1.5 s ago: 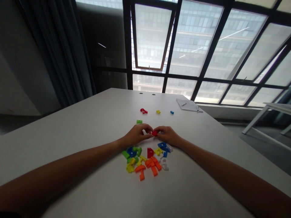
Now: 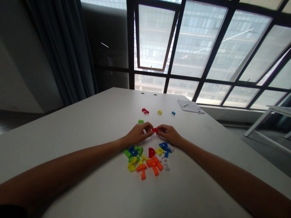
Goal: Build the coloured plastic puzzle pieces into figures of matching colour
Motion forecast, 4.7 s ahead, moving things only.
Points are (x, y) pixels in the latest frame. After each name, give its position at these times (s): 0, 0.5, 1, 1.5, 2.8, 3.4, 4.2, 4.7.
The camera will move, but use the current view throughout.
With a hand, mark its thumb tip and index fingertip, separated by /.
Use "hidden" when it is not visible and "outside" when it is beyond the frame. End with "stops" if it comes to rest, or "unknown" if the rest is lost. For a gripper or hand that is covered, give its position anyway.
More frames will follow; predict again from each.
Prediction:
small red puzzle piece: (155, 130) (154, 130) (156, 129) (150, 121) hidden hidden hidden hidden
blue puzzle piece with hole: (163, 145) (163, 145) (163, 145) (163, 145) (159, 141) (156, 135) stops
left hand: (154, 132)/(153, 131) (153, 131)/(153, 128) (150, 133)/(150, 130) (151, 137)/(152, 136) (156, 140)/(156, 139) (155, 138)/(154, 134) stops
right hand: (157, 133)/(156, 130) (156, 133)/(155, 134) (161, 129)/(158, 126) (155, 122)/(151, 120) (160, 138)/(158, 136) (159, 141)/(156, 133) (160, 140)/(158, 133) (160, 139)/(158, 133)

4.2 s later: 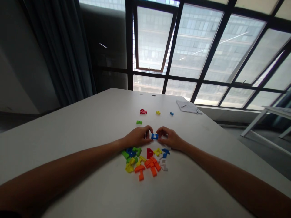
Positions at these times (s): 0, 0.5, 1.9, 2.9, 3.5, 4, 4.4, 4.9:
blue puzzle piece with hole: (155, 136) (155, 136) (175, 113) stops
white puzzle piece: (169, 148) (169, 148) (169, 148) (167, 146) (159, 136) (156, 137) stops
left hand: (152, 141)/(152, 135) (153, 140)/(153, 133) (152, 139)/(154, 135) (152, 139)/(153, 137) (155, 142)/(158, 130) (155, 139)/(155, 136) stops
right hand: (158, 141)/(156, 134) (158, 140)/(157, 134) (174, 117)/(177, 111) (169, 151)/(162, 144) (159, 141)/(159, 133) (159, 143)/(158, 136) (160, 142)/(156, 137) (160, 140)/(157, 135)

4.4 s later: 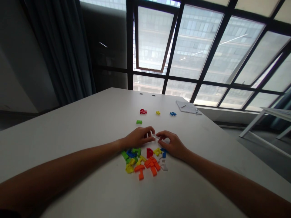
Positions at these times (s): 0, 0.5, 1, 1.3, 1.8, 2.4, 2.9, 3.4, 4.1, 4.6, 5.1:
white puzzle piece: (156, 137) (155, 137) (156, 137) (156, 137) (156, 135) (157, 134) (157, 135) (179, 127) stops
blue mushroom-shaped puzzle piece: (164, 152) (164, 152) (164, 152) (164, 152) (164, 152) (164, 152) (164, 152) (164, 152) (163, 151) (161, 140) (156, 142)
right hand: (160, 142)/(156, 137) (160, 140)/(157, 135) (161, 140)/(157, 136) (161, 140)/(157, 135) (160, 139)/(158, 135) (161, 137)/(160, 134) (161, 139)/(159, 135) (180, 127)/(179, 126) (165, 153)/(161, 149) (160, 137)/(161, 137) (158, 139)/(155, 136)

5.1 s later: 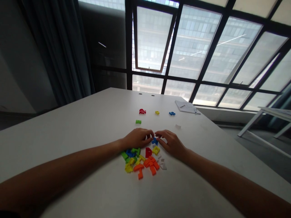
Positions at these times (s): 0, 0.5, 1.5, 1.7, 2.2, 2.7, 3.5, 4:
blue mushroom-shaped puzzle piece: (155, 142) (154, 143) (155, 138) (156, 137) (156, 136) (155, 136) (163, 128) (173, 114)
right hand: (157, 139)/(155, 135) (159, 143)/(156, 138) (159, 139)/(158, 131) (159, 139)/(157, 130) (158, 141)/(157, 131) (157, 142)/(158, 132) (166, 131)/(164, 129) (175, 116)/(173, 114)

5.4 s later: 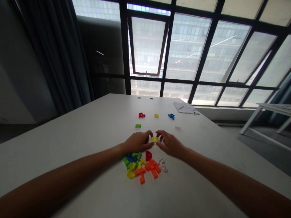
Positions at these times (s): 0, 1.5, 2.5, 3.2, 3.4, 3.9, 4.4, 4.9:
yellow puzzle piece: (155, 140) (157, 136) (155, 117) stops
red semicircular puzzle piece: (148, 156) (148, 156) (148, 156) (150, 149) (151, 146) (155, 138) stops
left hand: (153, 144)/(152, 138) (152, 141)/(153, 134) (151, 139)/(152, 135) (150, 136)/(152, 133) (150, 136)/(152, 133) (151, 141)/(154, 134) (153, 141)/(152, 140) (153, 140)/(152, 140)
right hand: (157, 144)/(155, 134) (160, 138)/(159, 137) (158, 126)/(157, 125) (155, 145)/(149, 146) (154, 144)/(150, 139) (158, 140)/(155, 130) (158, 140)/(155, 129) (157, 138)/(157, 128)

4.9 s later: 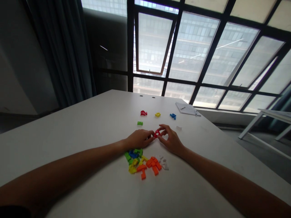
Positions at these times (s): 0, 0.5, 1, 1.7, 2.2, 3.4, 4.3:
red semicircular puzzle piece: (157, 134) (155, 138) (149, 124) (143, 115) stops
white puzzle piece: (163, 160) (163, 160) (163, 160) (163, 160) (163, 160) (156, 137) (158, 134)
left hand: (155, 138)/(153, 138) (154, 139)/(149, 141) (152, 139)/(148, 142) (152, 140)/(148, 142) (154, 141)/(150, 142) (155, 141)/(155, 134) (156, 138)/(156, 132)
right hand: (159, 137)/(159, 126) (160, 135)/(157, 132) (153, 128)/(149, 126) (152, 127)/(148, 126) (160, 154)/(158, 153) (161, 139)/(159, 137) (161, 138)/(161, 134)

